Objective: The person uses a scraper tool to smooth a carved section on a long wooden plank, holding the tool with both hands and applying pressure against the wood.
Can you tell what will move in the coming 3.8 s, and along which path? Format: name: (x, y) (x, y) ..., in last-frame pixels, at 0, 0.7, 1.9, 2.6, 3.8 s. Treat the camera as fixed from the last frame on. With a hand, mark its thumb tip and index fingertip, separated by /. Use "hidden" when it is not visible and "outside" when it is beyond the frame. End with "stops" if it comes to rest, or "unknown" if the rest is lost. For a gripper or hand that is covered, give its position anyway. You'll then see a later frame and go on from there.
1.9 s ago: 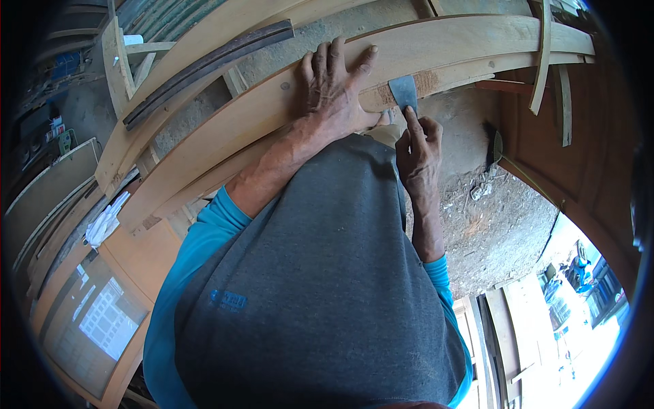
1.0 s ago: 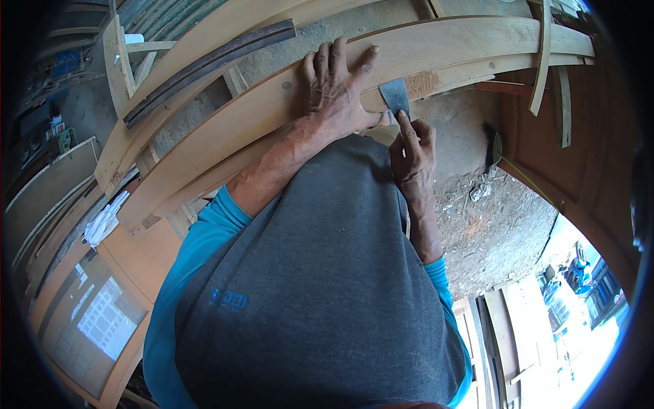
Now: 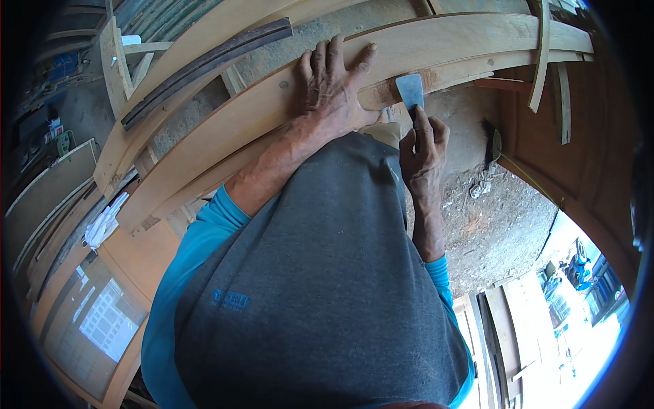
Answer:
metal scraper with dark handle: (412, 97) (413, 100) (396, 101) (389, 104) (383, 106)
right hand: (411, 133)/(417, 107) (408, 135)/(418, 107) (400, 134)/(399, 110) (396, 137)/(394, 113) (391, 139)/(388, 117)

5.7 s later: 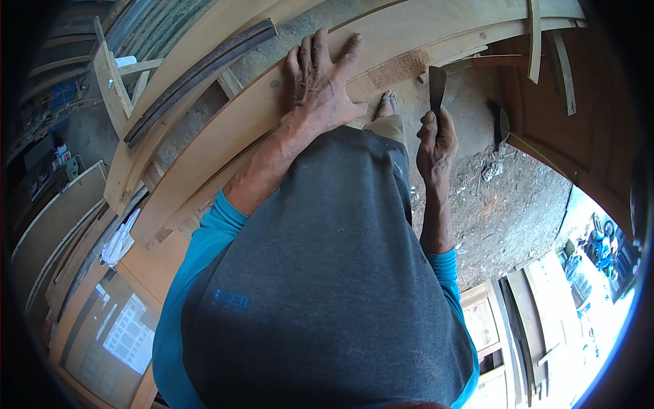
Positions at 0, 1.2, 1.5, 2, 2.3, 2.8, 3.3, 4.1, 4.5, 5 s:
metal scraper with dark handle: (436, 94) (436, 99) (428, 97) (437, 90) (431, 85) (400, 90) (389, 90) (382, 92) (381, 94) (388, 91)
right hand: (427, 113)/(428, 103) (433, 117)/(431, 116) (428, 114)/(426, 115) (433, 106)/(430, 106) (421, 102)/(433, 90) (396, 116)/(412, 86) (388, 118)/(400, 88) (386, 123)/(393, 93) stops

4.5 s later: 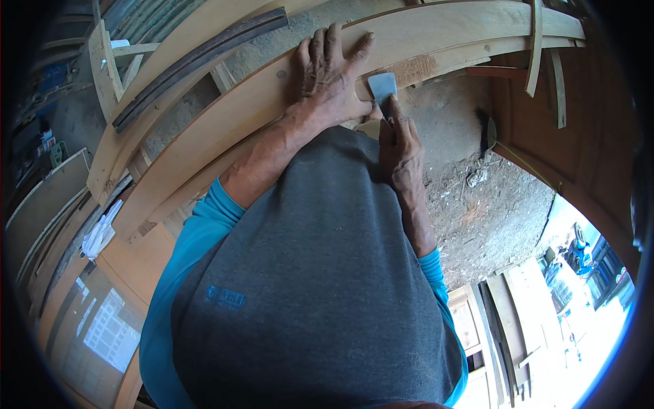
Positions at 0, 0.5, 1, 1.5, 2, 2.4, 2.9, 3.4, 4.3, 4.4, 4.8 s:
metal scraper with dark handle: (384, 94) (391, 92) (380, 96) (413, 89) (389, 93) (393, 88) (419, 85) (457, 80) (444, 75) (451, 75) (454, 75)
right hand: (386, 126)/(396, 96) (389, 123)/(398, 95) (383, 129)/(387, 100) (409, 119)/(418, 92) (393, 125)/(396, 97) (396, 120)/(398, 93) (415, 112)/(423, 87) (447, 100)/(462, 84) (443, 96)/(455, 78) (445, 95)/(458, 77) (449, 93)/(465, 75)

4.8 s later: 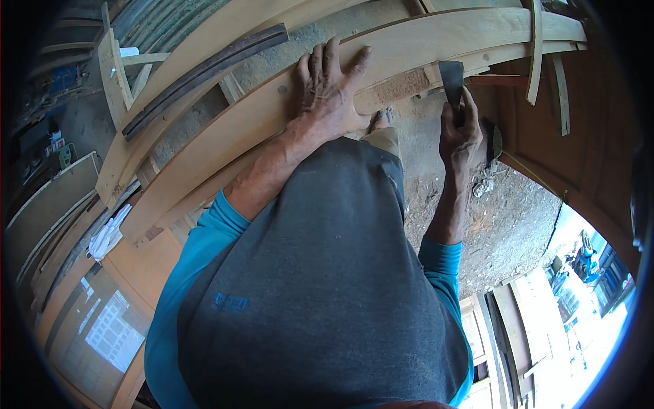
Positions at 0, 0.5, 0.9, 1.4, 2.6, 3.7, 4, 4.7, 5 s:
metal scraper with dark handle: (453, 86) (446, 88) (448, 89) (437, 91) (441, 90) (445, 97) (421, 80) (431, 83) (432, 103)
left hand: (364, 114)/(372, 47) (363, 115)/(372, 48) (363, 115)/(372, 48) (365, 115)/(372, 48) (365, 116)/(374, 48) (360, 115)/(369, 49) (348, 109)/(357, 45) (341, 103)/(355, 45) (358, 112)/(366, 46)
right hand: (448, 104)/(464, 86) (442, 108)/(455, 89) (447, 108)/(454, 96) (440, 111)/(445, 100) (441, 111)/(447, 100) (429, 118)/(444, 101) (414, 110)/(432, 89) (426, 110)/(441, 92) (432, 134)/(443, 110)

